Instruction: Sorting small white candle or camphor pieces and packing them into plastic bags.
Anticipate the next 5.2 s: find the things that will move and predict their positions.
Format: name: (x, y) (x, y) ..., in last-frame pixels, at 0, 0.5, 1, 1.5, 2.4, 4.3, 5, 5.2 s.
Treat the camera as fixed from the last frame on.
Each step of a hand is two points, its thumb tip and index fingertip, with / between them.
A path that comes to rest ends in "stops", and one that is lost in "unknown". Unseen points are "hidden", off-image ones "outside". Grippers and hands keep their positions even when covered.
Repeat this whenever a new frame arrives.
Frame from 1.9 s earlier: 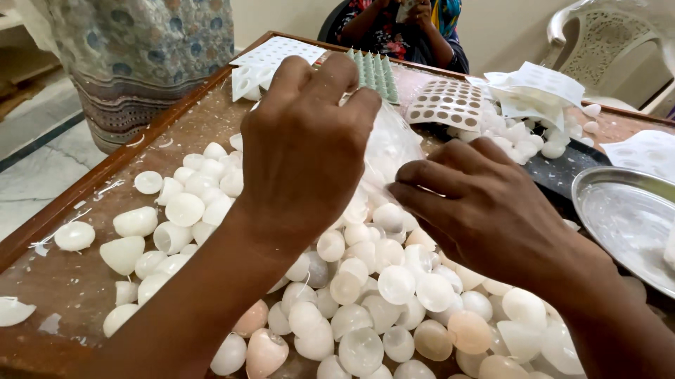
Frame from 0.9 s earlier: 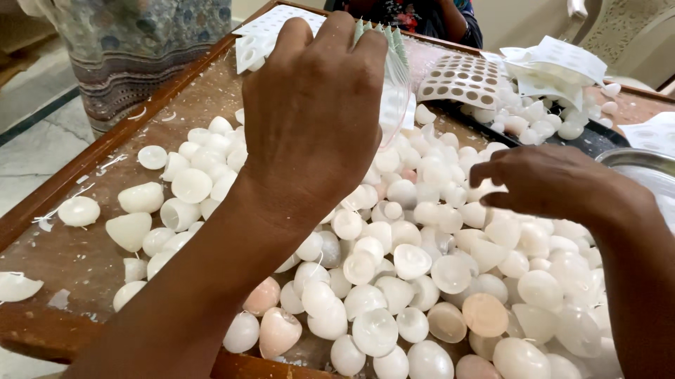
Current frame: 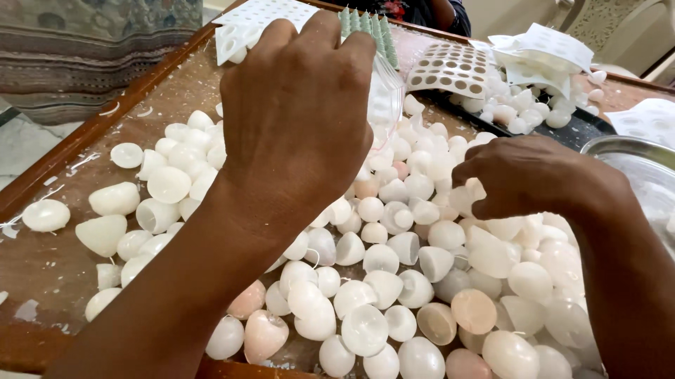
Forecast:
clear plastic zip bag: (384, 111) (392, 134) (364, 128) (365, 126) (384, 142) (362, 117) (352, 107) (353, 98)
left hand: (326, 82)/(342, 68) (342, 104)/(356, 90) (315, 81)/(339, 77) (320, 87)/(340, 78) (341, 108)/(357, 100) (312, 59)/(320, 68) (307, 64)/(299, 80) (308, 49)/(327, 59)
right hand: (472, 214)/(456, 184) (429, 192)/(418, 164) (436, 155)/(415, 162) (397, 241)/(388, 216) (414, 223)/(398, 195) (350, 277)/(346, 247) (352, 258)/(331, 236) (415, 221)/(417, 207)

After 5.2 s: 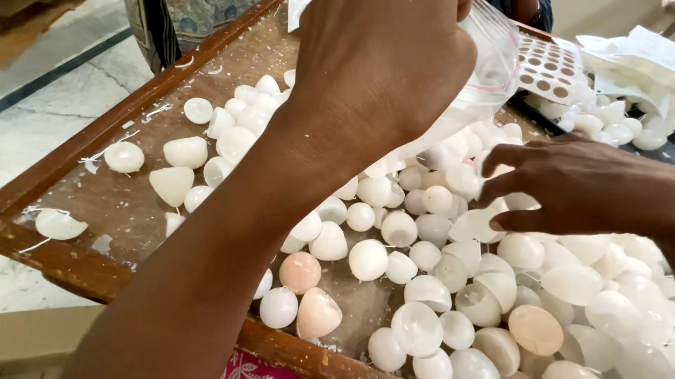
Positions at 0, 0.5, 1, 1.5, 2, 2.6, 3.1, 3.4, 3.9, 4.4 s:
clear plastic zip bag: (480, 84) (469, 10) (479, 31) (464, 71) (476, 131) (419, 46) (441, 2) outside outside outside
left hand: (442, 25)/(462, 38) outside outside (415, 18)/(435, 9) (439, 71)/(451, 73) outside outside outside outside outside
right hand: (488, 227)/(488, 213) (357, 186)/(343, 141) (383, 222)/(372, 197) (572, 116)/(595, 73) (594, 69)/(605, 46) (428, 248)/(383, 230) (499, 239)/(479, 237) (527, 220)/(498, 212) (496, 208)/(474, 201) (498, 203)/(474, 197)

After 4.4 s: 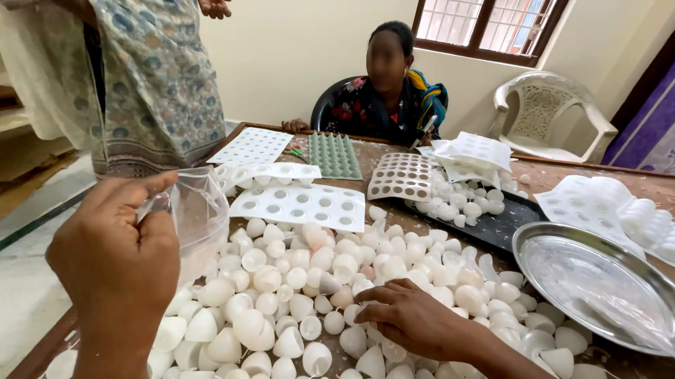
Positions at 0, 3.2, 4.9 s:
clear plastic zip bag: (196, 223) outside outside
left hand: (146, 219)/(168, 183) (274, 255)/(278, 247) outside

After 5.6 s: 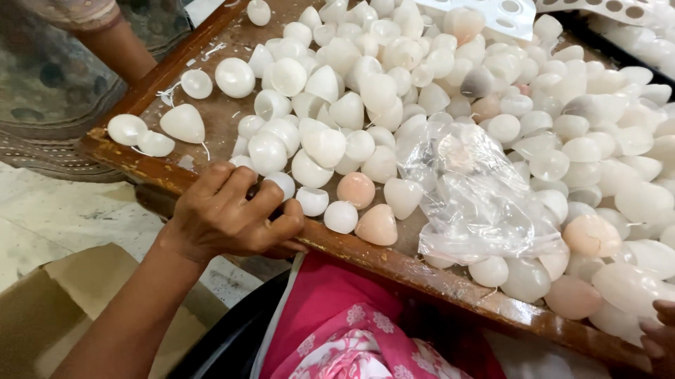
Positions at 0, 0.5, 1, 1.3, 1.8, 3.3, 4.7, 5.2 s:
clear plastic zip bag: (477, 192) (477, 192) (477, 192) (477, 192) (477, 192) (531, 126) (554, 115) (551, 119)
left hand: (297, 203)/(280, 204) (285, 213)/(278, 210) (303, 260)/(273, 219) (303, 269)/(277, 219) (365, 288)/(334, 258) (550, 119)/(565, 89) (534, 101)/(546, 88) (534, 96)/(548, 84)

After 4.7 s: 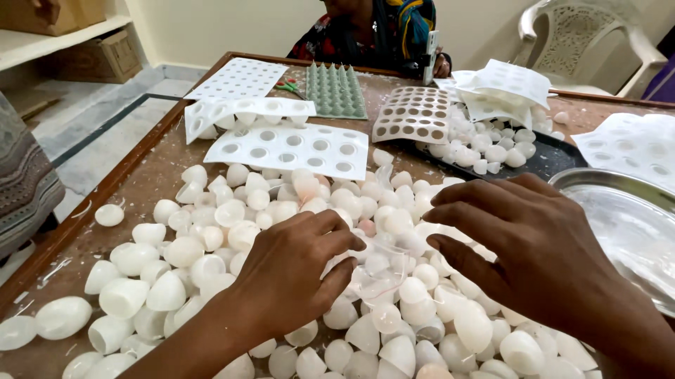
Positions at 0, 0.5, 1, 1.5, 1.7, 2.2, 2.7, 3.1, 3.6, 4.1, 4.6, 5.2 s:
clear plastic zip bag: (378, 263) (377, 266) (366, 255) (367, 269) (369, 279) (321, 215) (310, 196) (313, 193) (300, 174) (295, 163) (361, 258) (284, 201)
white cone-shaped wax piece: hidden hidden hidden hidden hidden hidden hidden hidden hidden (299, 292) (423, 248) hidden
left hand: (346, 267)/(354, 252) (346, 262)/(355, 247) (346, 252)/(350, 236) (335, 256)/(349, 255) (338, 289)/(358, 279) (261, 186)/(269, 188) (271, 208)/(282, 170) (280, 204)/(283, 168) (250, 182)/(253, 144) (239, 174)/(241, 141) (324, 250)/(347, 227) (243, 183)/(263, 155)
right hand: (437, 246)/(439, 222) (459, 265)/(460, 238) (371, 326)/(363, 276) (394, 313)/(395, 299) (392, 317)/(383, 298) (391, 300)/(384, 240) (394, 270)/(388, 260) (401, 327)/(378, 296) (320, 294)/(295, 274) (308, 302)/(295, 275) (417, 268)/(429, 220) (386, 302)/(370, 289)

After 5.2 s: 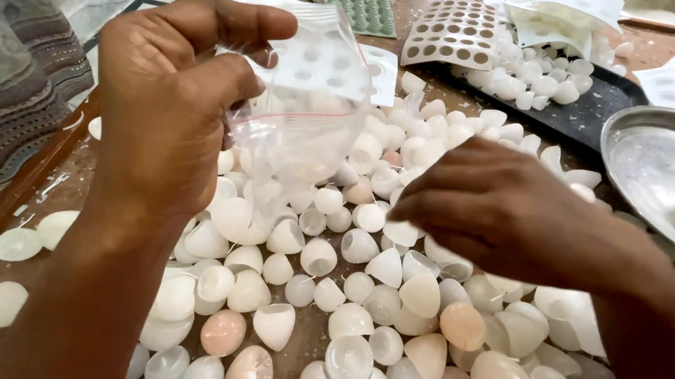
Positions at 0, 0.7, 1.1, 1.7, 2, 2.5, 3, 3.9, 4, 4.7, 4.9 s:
clear plastic zip bag: (301, 118) (284, 118) (294, 109) (286, 110) (295, 115) (293, 116) (292, 114) (316, 149) (294, 133) (245, 101) (245, 99)
left hand: (254, 77)/(280, 35) (235, 64)/(251, 29) (247, 58)/(272, 27) (235, 58)/(254, 37) (241, 59)/(276, 19) (233, 56)/(268, 26) (240, 55)/(275, 24) (280, 111)/(315, 84) (252, 85)/(289, 51) (199, 47)/(220, 15) (195, 49)/(192, 35)
right hand: (415, 235)/(397, 220) (433, 177)/(420, 154) (334, 218)/(313, 188) (406, 164)/(406, 151) (335, 193)/(331, 186) (331, 174)/(322, 159) (308, 169)/(305, 152) (386, 67)/(364, 39) (430, 38)/(404, 48) (409, 157)/(388, 166) (387, 131)/(373, 140)

